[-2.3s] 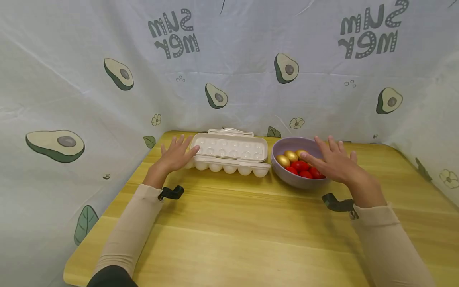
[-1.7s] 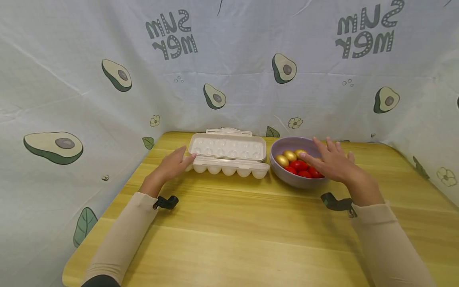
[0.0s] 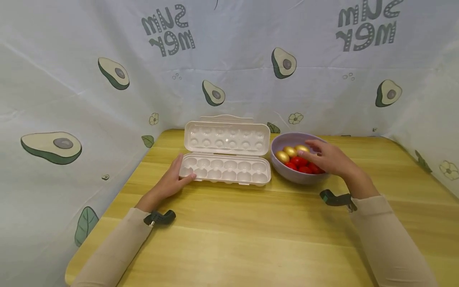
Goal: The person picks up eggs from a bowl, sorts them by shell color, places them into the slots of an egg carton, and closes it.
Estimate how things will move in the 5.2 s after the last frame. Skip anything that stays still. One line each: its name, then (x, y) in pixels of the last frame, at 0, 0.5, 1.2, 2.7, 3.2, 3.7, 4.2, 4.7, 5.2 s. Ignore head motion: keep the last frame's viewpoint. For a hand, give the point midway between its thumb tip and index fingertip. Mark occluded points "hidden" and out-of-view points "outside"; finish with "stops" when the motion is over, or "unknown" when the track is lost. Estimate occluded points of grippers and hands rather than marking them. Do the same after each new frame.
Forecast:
red egg: (290, 166) (290, 166) (290, 166) (288, 164) (288, 163) (288, 162) (289, 160) (290, 158) (289, 153)
right hand: (312, 149) (303, 157) (299, 167) (297, 167) (298, 165) (299, 164) (298, 163) (298, 158) (297, 153)

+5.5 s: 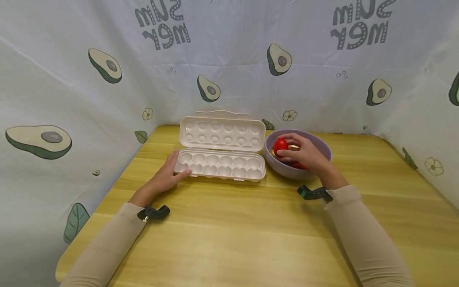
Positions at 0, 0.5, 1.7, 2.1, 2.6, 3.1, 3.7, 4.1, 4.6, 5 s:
red egg: (280, 147) (270, 146) (257, 161) stops
right hand: (289, 146) (279, 146) (264, 164) (263, 164) (263, 166) (263, 164) (264, 163) (263, 162) (272, 151) (287, 144)

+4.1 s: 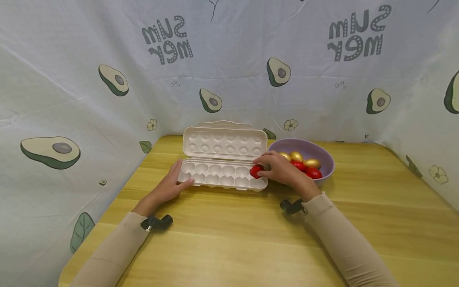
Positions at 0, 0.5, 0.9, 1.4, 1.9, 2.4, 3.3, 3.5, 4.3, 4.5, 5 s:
right hand: (265, 170) (273, 159) (288, 152) (297, 151) (300, 153) (303, 154) (303, 158) (303, 160) (301, 163) stops

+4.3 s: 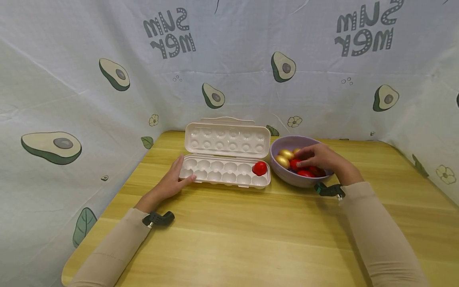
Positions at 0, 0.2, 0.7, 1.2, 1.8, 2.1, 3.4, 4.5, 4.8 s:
red egg: (296, 163) (296, 164) (295, 164) (296, 164) (295, 164) (295, 163) (291, 152) (285, 148) (281, 147)
right hand: (305, 162) (305, 163) (303, 165) (303, 165) (304, 165) (304, 163) (301, 151) (293, 148) (289, 147)

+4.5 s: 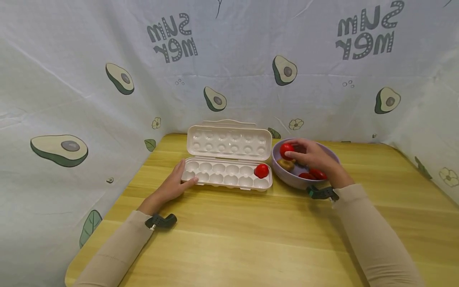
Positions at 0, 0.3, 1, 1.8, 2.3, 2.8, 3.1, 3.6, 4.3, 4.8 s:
red egg: (287, 151) (283, 150) (274, 148) (266, 148) (258, 152) (252, 155) (251, 157) (249, 160) (246, 165) (246, 166)
right hand: (295, 150) (290, 150) (283, 148) (275, 148) (266, 151) (260, 155) (259, 156) (256, 160) (253, 164) (253, 165)

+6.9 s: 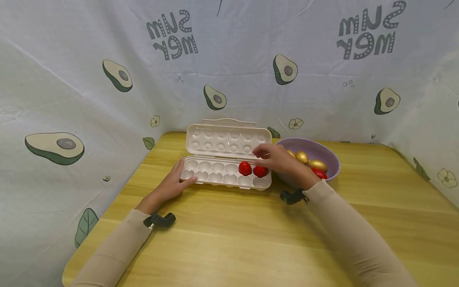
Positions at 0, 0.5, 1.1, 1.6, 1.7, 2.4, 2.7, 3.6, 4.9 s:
right hand: (262, 159) (276, 157) (289, 158) (300, 159) (302, 160) (313, 170) (313, 171) (307, 177) (306, 177)

